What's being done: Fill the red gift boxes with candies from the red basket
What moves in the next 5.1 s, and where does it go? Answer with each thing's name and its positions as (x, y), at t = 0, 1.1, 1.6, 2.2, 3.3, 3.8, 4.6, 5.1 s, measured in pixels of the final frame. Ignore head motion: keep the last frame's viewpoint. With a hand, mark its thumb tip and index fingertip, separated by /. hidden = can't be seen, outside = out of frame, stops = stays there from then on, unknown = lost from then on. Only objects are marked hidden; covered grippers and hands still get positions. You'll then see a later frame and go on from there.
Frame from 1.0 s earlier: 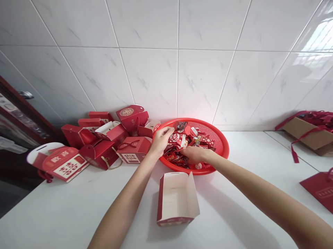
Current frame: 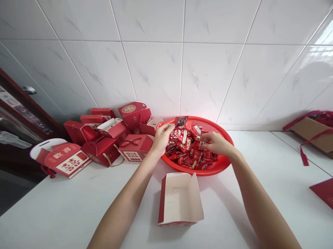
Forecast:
red candy packet with white lettering: (177, 136) (177, 136) (176, 136) (178, 136) (184, 159) (187, 194) (177, 210) (170, 222)
bunch of red and dark wrapped candies: (202, 145) hidden (196, 141) (199, 134) (204, 144) (220, 204) (213, 220) (208, 203)
left hand: (177, 124)/(176, 129) (177, 124)/(175, 130) (177, 123)/(174, 130) (179, 124)/(176, 130) (190, 135)/(181, 149) (184, 197)/(192, 189) (166, 211)/(171, 222) (173, 182)/(188, 193)
right hand: (203, 147)/(200, 148) (193, 157)/(190, 157) (192, 142)/(194, 139) (200, 134)/(198, 133) (202, 151)/(200, 143) (228, 216)/(217, 208) (226, 227)/(211, 228) (216, 211)/(200, 210)

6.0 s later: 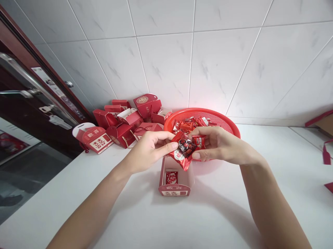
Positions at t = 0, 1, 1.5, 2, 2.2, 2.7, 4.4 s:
bunch of red and dark wrapped candies: (187, 147) (199, 145) (197, 148) (193, 152) (192, 158) (202, 183) (187, 189)
left hand: (181, 143)/(179, 150) (171, 173)/(171, 183) (167, 183)/(168, 192) (181, 163)/(185, 148) (176, 157)/(182, 158) (169, 163)/(175, 172) (167, 173)/(179, 173)
right hand: (192, 158)/(187, 148) (200, 150)/(195, 149) (199, 154)/(191, 153) (194, 158)/(186, 155) (196, 164)/(188, 165) (207, 193)/(205, 198) (194, 145)/(187, 155)

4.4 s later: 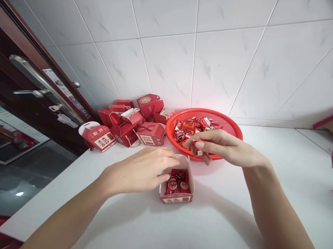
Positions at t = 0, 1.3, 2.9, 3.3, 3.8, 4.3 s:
red gift box with slotted flaps: (177, 183) (185, 190) (190, 189) (189, 187) (181, 190) (183, 191)
left hand: (168, 172)/(180, 173) (164, 181)/(186, 166) (185, 184)/(181, 193) (177, 167)/(182, 166) (186, 182)/(191, 160) (177, 169)/(180, 162)
right hand: (194, 145)/(188, 154) (195, 176)/(189, 186) (211, 171)/(212, 179) (213, 170)/(210, 173) (205, 190)/(198, 177) (190, 208)/(186, 180)

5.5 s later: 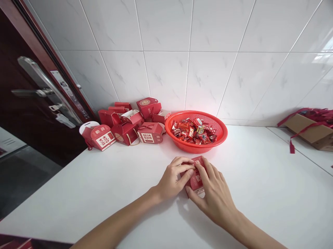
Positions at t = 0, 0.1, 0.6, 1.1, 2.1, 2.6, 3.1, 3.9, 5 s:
red gift box with slotted flaps: (196, 176) (199, 176) (307, 166) hidden hidden hidden hidden hidden hidden
red gift box with red cord handles: (151, 133) (151, 133) (151, 133) (151, 133) (152, 131) (151, 131) (161, 152) (185, 171) (186, 177)
left hand: (192, 170)/(198, 168) (190, 169)/(196, 165) (160, 142)/(160, 143) (123, 133)/(125, 133) (157, 136)/(157, 127) (154, 133)/(154, 128) (153, 131)/(157, 134) (178, 151)/(179, 151) (171, 177)/(181, 153)
right hand: (190, 184)/(194, 164) (198, 181)/(200, 162) (290, 160)/(298, 159) unknown

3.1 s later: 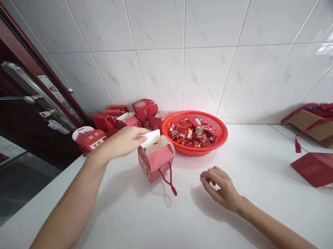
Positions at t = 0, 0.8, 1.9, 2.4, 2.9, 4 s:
red gift box with red cord handles: (157, 158) (183, 175) (184, 180) (186, 179) (186, 176) (185, 175)
left hand: (147, 137)/(151, 139) (173, 157)/(176, 156) (166, 186)/(178, 157) (168, 187)/(180, 156) (175, 176)/(179, 153) (190, 135)/(187, 133)
right hand: (204, 177)/(202, 181) (201, 200)/(210, 207) (200, 193)/(195, 180) (205, 187)/(198, 172) (206, 171)/(200, 161) (199, 127)/(200, 129)

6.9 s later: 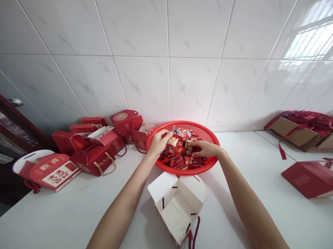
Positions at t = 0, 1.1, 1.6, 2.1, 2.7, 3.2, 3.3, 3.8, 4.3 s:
bunch of red, white and gold candy packets: (173, 141) (169, 133) (168, 134) (168, 134) (168, 133) (169, 135) stops
bunch of small red and gold candies: (190, 145) (183, 136) (190, 138) (183, 136) (183, 129) (193, 131) (197, 133) (193, 139) (190, 141)
left hand: (175, 131)/(171, 137) (167, 126)/(164, 132) (167, 127)/(164, 132) (167, 127)/(164, 131) (167, 127)/(164, 131) (170, 128)/(167, 132) stops
right hand: (193, 153)/(187, 146) (179, 138)/(180, 135) (185, 141)/(186, 141) (180, 136)/(180, 133) (183, 134)/(178, 126) (190, 130)/(195, 135) (192, 132)/(199, 134) (189, 142)/(192, 144) (188, 137)/(195, 138)

